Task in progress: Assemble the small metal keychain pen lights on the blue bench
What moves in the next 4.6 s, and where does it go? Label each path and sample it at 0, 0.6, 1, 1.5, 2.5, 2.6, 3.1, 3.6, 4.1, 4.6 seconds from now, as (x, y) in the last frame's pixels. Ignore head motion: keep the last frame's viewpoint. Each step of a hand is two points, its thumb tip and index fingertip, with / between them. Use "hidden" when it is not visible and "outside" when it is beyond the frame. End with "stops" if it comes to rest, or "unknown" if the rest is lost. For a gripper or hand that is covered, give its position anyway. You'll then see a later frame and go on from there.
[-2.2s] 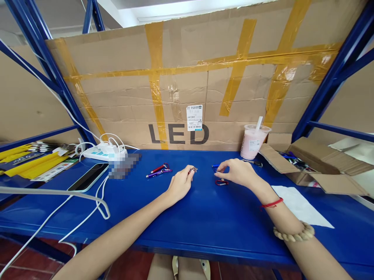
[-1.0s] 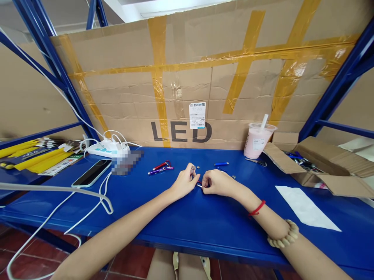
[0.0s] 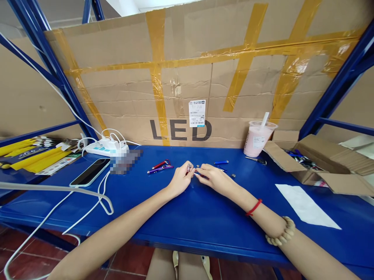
red metal pen light body: (189, 169) (197, 164) (197, 164) (191, 174) (161, 175) stops
red pen light end cap with clip: (197, 173) (200, 165) (200, 164) (197, 177) hidden hidden hidden hidden hidden hidden
blue metal pen light body: (221, 163) (221, 163) (221, 163) (221, 163) (221, 166) (219, 166) (200, 170) (193, 171) stops
silver button cell battery: (198, 166) (198, 166) (198, 166) (198, 166) (198, 166) (198, 166) (198, 168) (199, 171) (199, 173) (197, 176)
left hand: (195, 168)/(191, 173) (198, 167)/(199, 173) (197, 164)/(197, 171) (189, 173)/(190, 175) (188, 169)/(192, 168) (191, 170)/(193, 168) (198, 167)/(193, 170) (196, 171)/(191, 172) (194, 168)/(187, 172) (194, 169)/(185, 173)
right hand: (197, 176)/(198, 176) (201, 166)/(198, 163) (201, 167)/(198, 163) (203, 171)/(198, 165) (223, 165)/(219, 163) (222, 165)/(218, 163) (198, 172)/(196, 165) (200, 173)/(195, 169) (202, 172)/(199, 172) (197, 179)/(196, 177)

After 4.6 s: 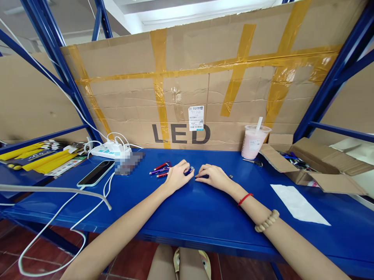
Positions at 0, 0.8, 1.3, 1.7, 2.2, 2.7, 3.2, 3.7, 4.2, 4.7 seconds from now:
silver button cell battery: (196, 177) (194, 169) (193, 172) hidden hidden hidden hidden hidden hidden hidden
silver button cell battery: (222, 176) (222, 176) (222, 176) (222, 176) (222, 176) (216, 174) (210, 175) (198, 173) hidden hidden
silver button cell battery: (231, 177) (231, 177) (231, 177) (231, 177) (231, 177) (231, 177) (231, 177) (231, 177) (231, 177) (221, 178)
left hand: (193, 169)/(185, 174) (196, 173)/(189, 176) (194, 176)/(190, 177) (197, 175)/(190, 177) (197, 173)/(192, 175) (198, 172)/(197, 171) (197, 172)/(198, 170) (198, 175)/(197, 176) stops
right hand: (196, 179)/(196, 178) (196, 168)/(195, 168) (194, 173)/(194, 173) (202, 162)/(201, 166) (215, 172)/(218, 174) (217, 174)/(221, 175) (211, 174)/(214, 175) (197, 174)/(199, 173) (208, 163)/(210, 165) (221, 180)/(220, 177)

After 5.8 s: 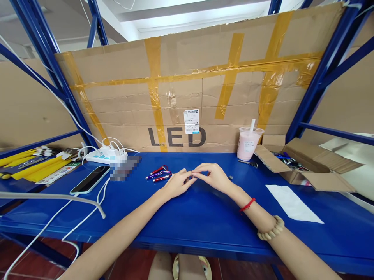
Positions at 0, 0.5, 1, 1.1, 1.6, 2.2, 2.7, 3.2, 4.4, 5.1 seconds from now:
blue pen light end cap with clip: hidden hidden hidden (212, 179) (197, 173) (198, 170) (197, 172) (200, 179) (197, 172) (198, 176)
right hand: (194, 174)/(192, 175) (206, 170)/(206, 165) unknown

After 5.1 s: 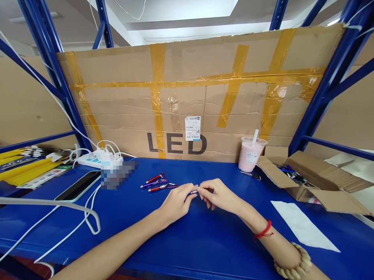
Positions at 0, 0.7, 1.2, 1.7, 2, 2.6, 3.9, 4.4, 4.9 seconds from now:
left hand: (194, 193)/(194, 196) (195, 191)/(198, 191) (195, 191)/(199, 193) (194, 191)/(200, 189) (194, 188)/(200, 186) (195, 186)/(198, 187) (195, 194)/(196, 195) (197, 195)/(196, 197) (194, 197)/(194, 198)
right hand: (195, 189)/(203, 200) (198, 187)/(203, 197) (198, 189)/(202, 197) (195, 190)/(202, 200) (196, 185)/(200, 194) (198, 185)/(198, 184) (197, 192)/(200, 194) (198, 192)/(201, 195) (196, 192)/(203, 204)

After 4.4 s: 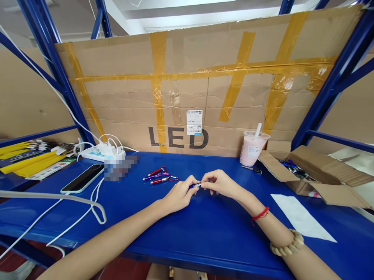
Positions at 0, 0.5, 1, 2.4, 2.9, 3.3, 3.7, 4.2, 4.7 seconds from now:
left hand: (197, 187)/(197, 189) (194, 189)/(195, 191) (195, 180)/(198, 180) (196, 188)/(195, 190) (198, 189)/(194, 190) (197, 188)/(193, 190) (194, 184)/(191, 187) (197, 184)/(196, 181) (196, 183)/(198, 183)
right hand: (199, 184)/(202, 188) (196, 185)/(204, 196) (196, 177)/(200, 188) (199, 185)/(199, 186) (199, 185)/(199, 186) (198, 185)/(199, 186) (196, 181)/(197, 183) (198, 180)/(199, 181) (198, 180)/(200, 181)

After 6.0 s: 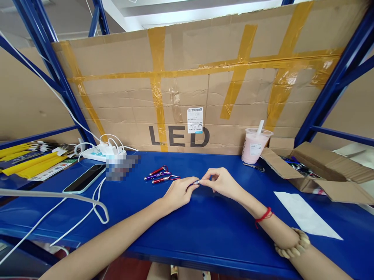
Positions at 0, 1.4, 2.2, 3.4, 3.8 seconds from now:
blue metal pen light body: (193, 184) (194, 177) (194, 181) (194, 176) (193, 175)
blue pen light end cap with clip: (199, 182) (199, 177) (199, 181) (199, 174) (198, 174)
left hand: (197, 184)/(200, 185) (196, 177)/(199, 178) (196, 182)/(199, 182) (197, 177)/(201, 175) (196, 176)/(201, 174)
right hand: (198, 182)/(203, 184) (201, 176)/(200, 176) (197, 181)/(200, 181) (198, 177)/(198, 176) (198, 174)/(197, 175)

